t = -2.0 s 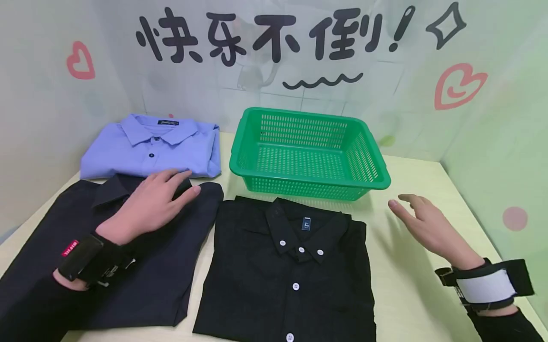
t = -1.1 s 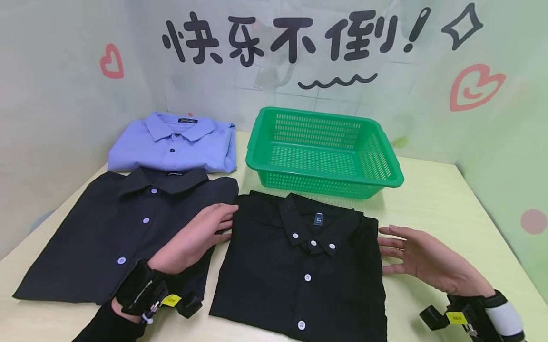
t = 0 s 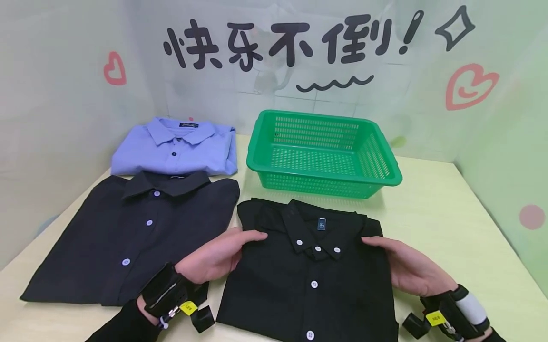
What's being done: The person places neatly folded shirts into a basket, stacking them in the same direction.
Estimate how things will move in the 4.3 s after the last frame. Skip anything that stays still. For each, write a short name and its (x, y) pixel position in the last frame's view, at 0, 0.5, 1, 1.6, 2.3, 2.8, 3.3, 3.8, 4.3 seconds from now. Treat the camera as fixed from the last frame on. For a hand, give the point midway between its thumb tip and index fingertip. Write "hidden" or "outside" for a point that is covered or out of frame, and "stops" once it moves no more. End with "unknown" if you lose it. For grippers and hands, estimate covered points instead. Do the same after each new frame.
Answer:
black button-down shirt with white buttons: (311, 274) (312, 275) (317, 264) (327, 244) (325, 207) (323, 191) (321, 169) (320, 145) (320, 147)
left hand: (266, 235) (266, 238) (261, 221) (266, 202) (268, 172) (269, 158) (272, 137) (271, 120) (275, 127)
right hand: (353, 237) (352, 244) (362, 232) (378, 211) (371, 179) (366, 160) (362, 141) (358, 117) (349, 125)

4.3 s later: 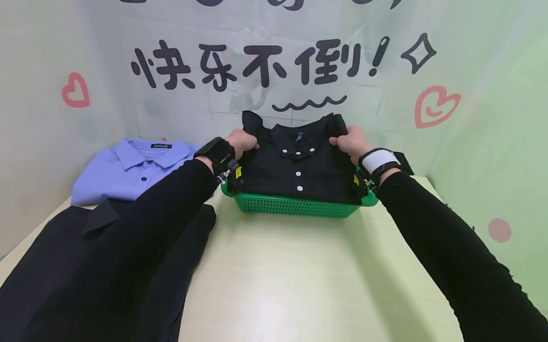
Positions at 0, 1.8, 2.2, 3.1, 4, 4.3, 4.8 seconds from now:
black button-down shirt with white buttons: (297, 165) (297, 184) stops
dark navy folded shirt: (158, 280) (158, 280) (158, 280) (158, 280) (158, 280) (158, 280) (141, 288)
left hand: (251, 145) (251, 157) (260, 138) (216, 196) (120, 188) (76, 198) unknown
right hand: (326, 142) (327, 163) (326, 151) (321, 213) (301, 243) stops

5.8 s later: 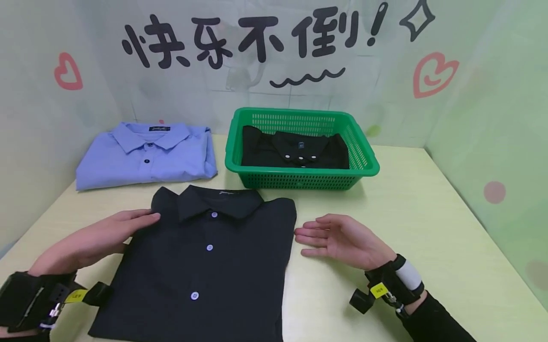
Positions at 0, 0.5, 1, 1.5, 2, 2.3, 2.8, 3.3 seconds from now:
dark navy folded shirt: (205, 263) (260, 264) (265, 265) (272, 269) (273, 268) (275, 264) (279, 261) (285, 220)
left hand: (158, 213) (201, 213) (207, 215) (225, 232) (227, 238) (225, 231) (223, 232) (224, 204)
right hand: (305, 220) (336, 216) (336, 221) (326, 225) (324, 232) (328, 231) (337, 220) (348, 192)

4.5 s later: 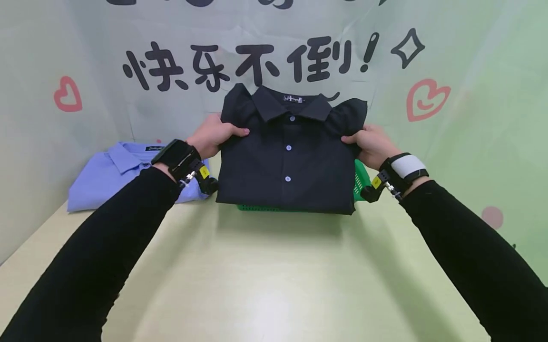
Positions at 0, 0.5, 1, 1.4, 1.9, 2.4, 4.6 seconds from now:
light blue folded shirt: (124, 176) (124, 176) (124, 176) (124, 176) (124, 176) (124, 176) (150, 181)

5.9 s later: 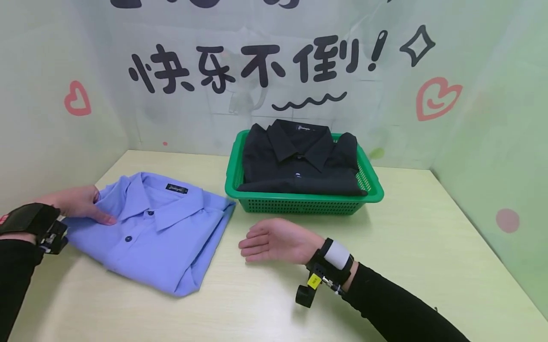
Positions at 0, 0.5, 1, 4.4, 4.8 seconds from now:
light blue folded shirt: (149, 231) (150, 231) (154, 231) (165, 243) (174, 227)
left hand: (108, 216) (121, 183) (124, 185) (133, 195) (136, 186)
right hand: (246, 231) (235, 233) (229, 232) (212, 241) (220, 225)

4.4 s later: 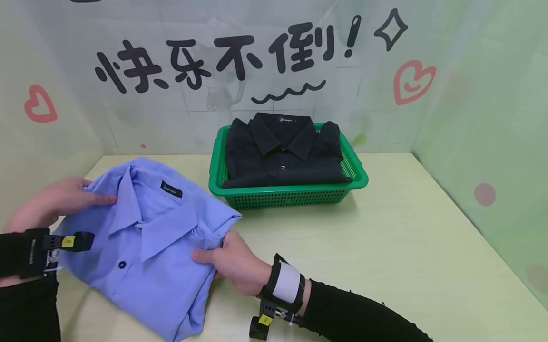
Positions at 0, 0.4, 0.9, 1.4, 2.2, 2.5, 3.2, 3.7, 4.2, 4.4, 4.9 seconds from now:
light blue folded shirt: (144, 248) (152, 231) (166, 208) (179, 190) (212, 178) (242, 177) (281, 132) (283, 150) (283, 154) (283, 156) (281, 161)
left hand: (107, 201) (109, 192) (117, 177) (117, 168) (155, 156) (184, 155) (224, 111) (231, 132) (231, 142) (234, 145) (236, 152)
right hand: (195, 242) (203, 224) (218, 200) (237, 178) (269, 158) (292, 151) (317, 116) (313, 137) (323, 140) (324, 143) (322, 154)

